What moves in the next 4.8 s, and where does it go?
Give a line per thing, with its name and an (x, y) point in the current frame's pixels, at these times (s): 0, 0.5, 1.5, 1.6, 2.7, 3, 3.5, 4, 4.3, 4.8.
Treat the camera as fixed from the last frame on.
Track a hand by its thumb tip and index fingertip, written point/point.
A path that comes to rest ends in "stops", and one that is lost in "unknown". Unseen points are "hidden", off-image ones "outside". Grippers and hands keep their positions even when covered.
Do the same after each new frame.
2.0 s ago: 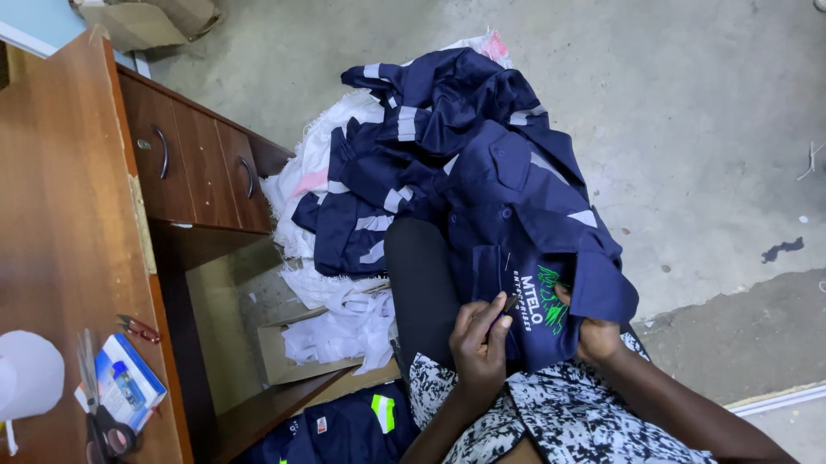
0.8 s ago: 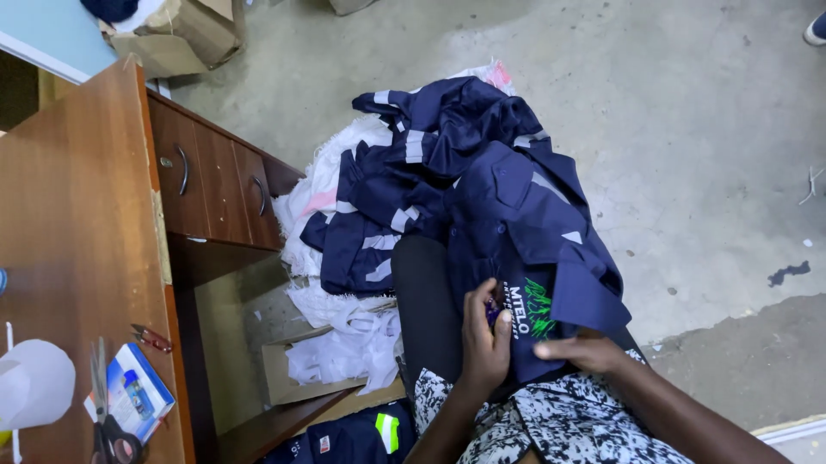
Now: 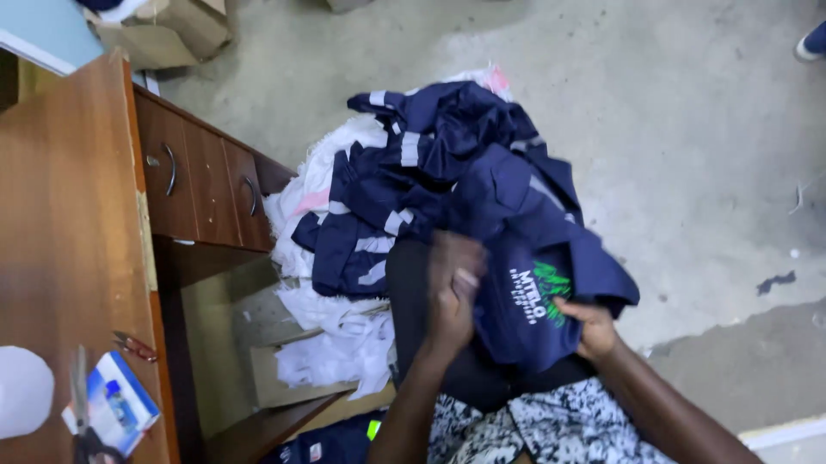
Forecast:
left hand: (469, 291)/(471, 266) (506, 333)/(495, 294) (504, 325)/(499, 297) (504, 323)/(501, 297) (508, 319)/(506, 297) (509, 328)/(505, 301) stops
right hand: (560, 303)/(553, 295) (557, 319)/(559, 297) (569, 310)/(559, 304) (573, 315)/(563, 305) (571, 335)/(565, 316) (567, 316)/(556, 307) (571, 322)/(564, 310) (564, 311)/(558, 306) (570, 321)/(567, 311) (569, 318)/(566, 311)

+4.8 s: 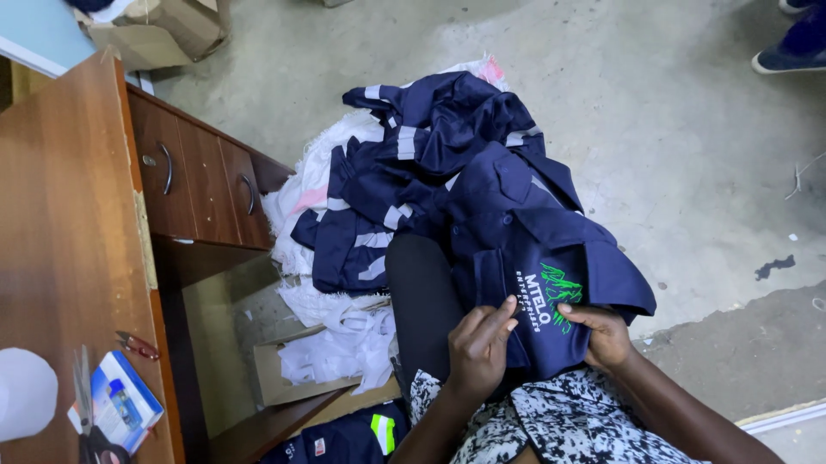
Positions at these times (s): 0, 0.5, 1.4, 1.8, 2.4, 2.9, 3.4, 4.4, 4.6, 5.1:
right hand: (567, 314)/(564, 307) (558, 316)/(549, 294) (564, 336)/(561, 320) (569, 325)/(565, 314) (568, 317)/(561, 305) (565, 321)/(560, 306) (571, 327)/(564, 314) (558, 325)/(553, 303) stops

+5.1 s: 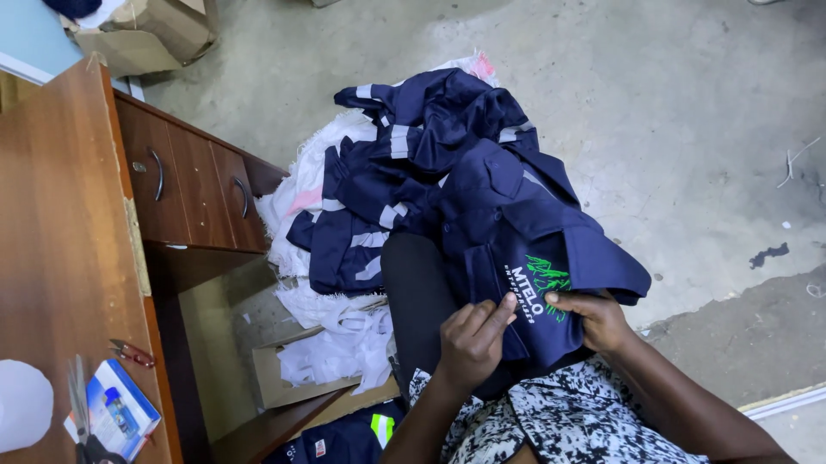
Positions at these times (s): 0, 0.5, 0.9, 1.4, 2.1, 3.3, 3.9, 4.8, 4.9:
left hand: (511, 309)/(513, 295) (514, 324)/(508, 297) (514, 324)/(510, 295) (513, 318)/(507, 294) (514, 327)/(512, 300) (512, 311)/(515, 296) (515, 327)/(513, 301) stops
right hand: (557, 312)/(551, 298) (560, 307)/(554, 291) (560, 301)/(553, 289) (560, 303)/(552, 291) (559, 299)/(550, 285) (556, 301)/(548, 287) (552, 300)/(544, 285) (558, 280)/(554, 280) (556, 281)/(553, 280)

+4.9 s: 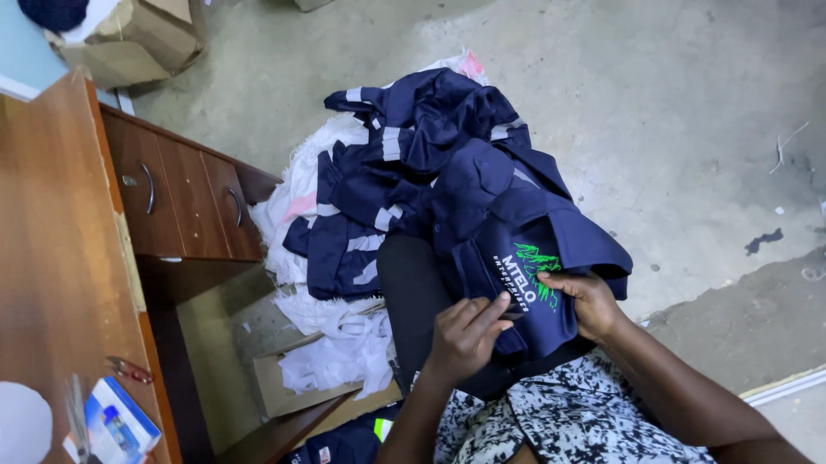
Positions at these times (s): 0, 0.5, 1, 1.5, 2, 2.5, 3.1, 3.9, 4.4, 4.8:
left hand: (513, 319)/(514, 296) (509, 317)/(503, 297) (509, 317)/(502, 299) (508, 313)/(507, 296) (507, 317)/(504, 297) (504, 324)/(499, 295) (505, 330)/(502, 298) (504, 321)/(502, 299) (503, 321)/(500, 301) (505, 376)/(533, 355)
right hand: (551, 276)/(548, 276) (552, 289)/(538, 281) (548, 290)/(539, 281) (549, 289)/(540, 280) (535, 299)/(528, 285) (533, 303)/(528, 285) (544, 316)/(530, 301) (546, 317)/(534, 304) (567, 299)/(553, 279) (557, 282)/(547, 269)

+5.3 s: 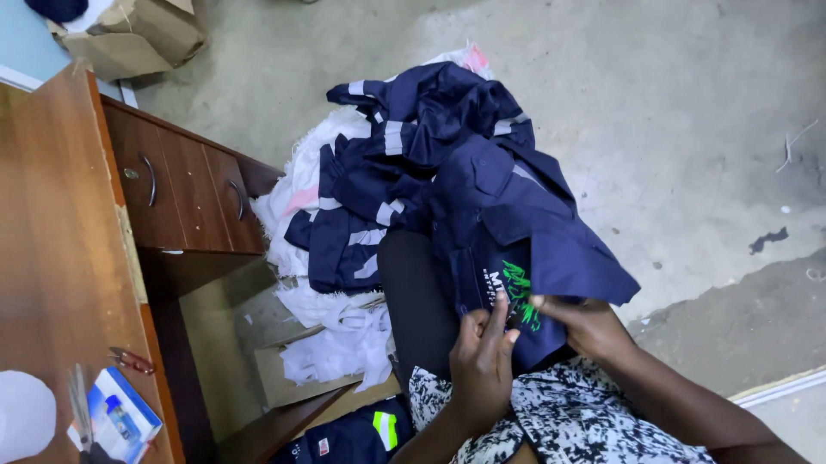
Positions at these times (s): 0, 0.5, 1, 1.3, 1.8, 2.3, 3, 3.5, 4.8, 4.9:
left hand: (510, 336)/(499, 298) (511, 336)/(504, 303) (510, 326)/(505, 304) (510, 329)/(500, 303) (511, 328)/(504, 303) (504, 336)/(501, 309) (514, 347)/(505, 310) (514, 341)/(505, 310) (501, 313)/(500, 288) (501, 313)/(500, 287)
right hand: (547, 316)/(538, 295) (556, 317)/(551, 290) (564, 319)/(553, 293) (564, 317)/(551, 296) (563, 317)/(550, 294) (555, 314)/(548, 293) (569, 323)/(546, 297) (559, 325)/(542, 300) (558, 322)/(553, 299) (558, 323)/(554, 300)

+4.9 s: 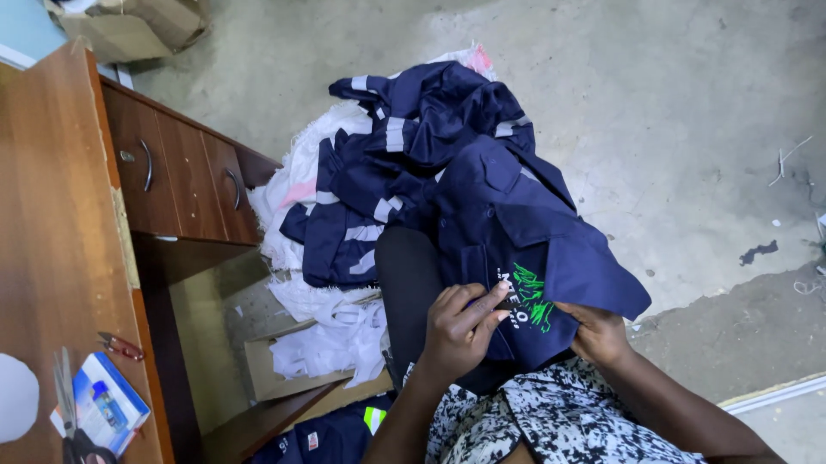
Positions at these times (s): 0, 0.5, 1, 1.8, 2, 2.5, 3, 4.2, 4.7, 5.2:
navy work jacket with green and white logo: (525, 249) (523, 249) (524, 249) (507, 241) (510, 242) (513, 253) (538, 256) (559, 305) (547, 298) (569, 306)
navy work garment with reflective stripes: (431, 121) (431, 121) (431, 121) (431, 121) (431, 121) (431, 121) (431, 121) (431, 121) (441, 126) (400, 181)
small purple lighter: hidden hidden hidden hidden hidden hidden hidden (415, 262) (401, 273) (383, 286)
left hand: (506, 310)/(506, 284) (508, 304)/(509, 288) (508, 298)/(509, 280) (532, 432)/(554, 430) (427, 282)/(435, 256) (467, 312)/(471, 312) (494, 274)/(504, 255) (435, 253)/(441, 252) (407, 159)/(420, 154) (369, 263)/(355, 260)
right hand: (557, 324)/(554, 300) (553, 319)/(550, 300) (560, 308)/(563, 291) (543, 276)/(540, 256) (545, 275)/(537, 258) (553, 264)/(527, 267) (595, 280)/(572, 274) (508, 317)/(500, 264) (500, 360)/(494, 304) (510, 201)/(517, 156)

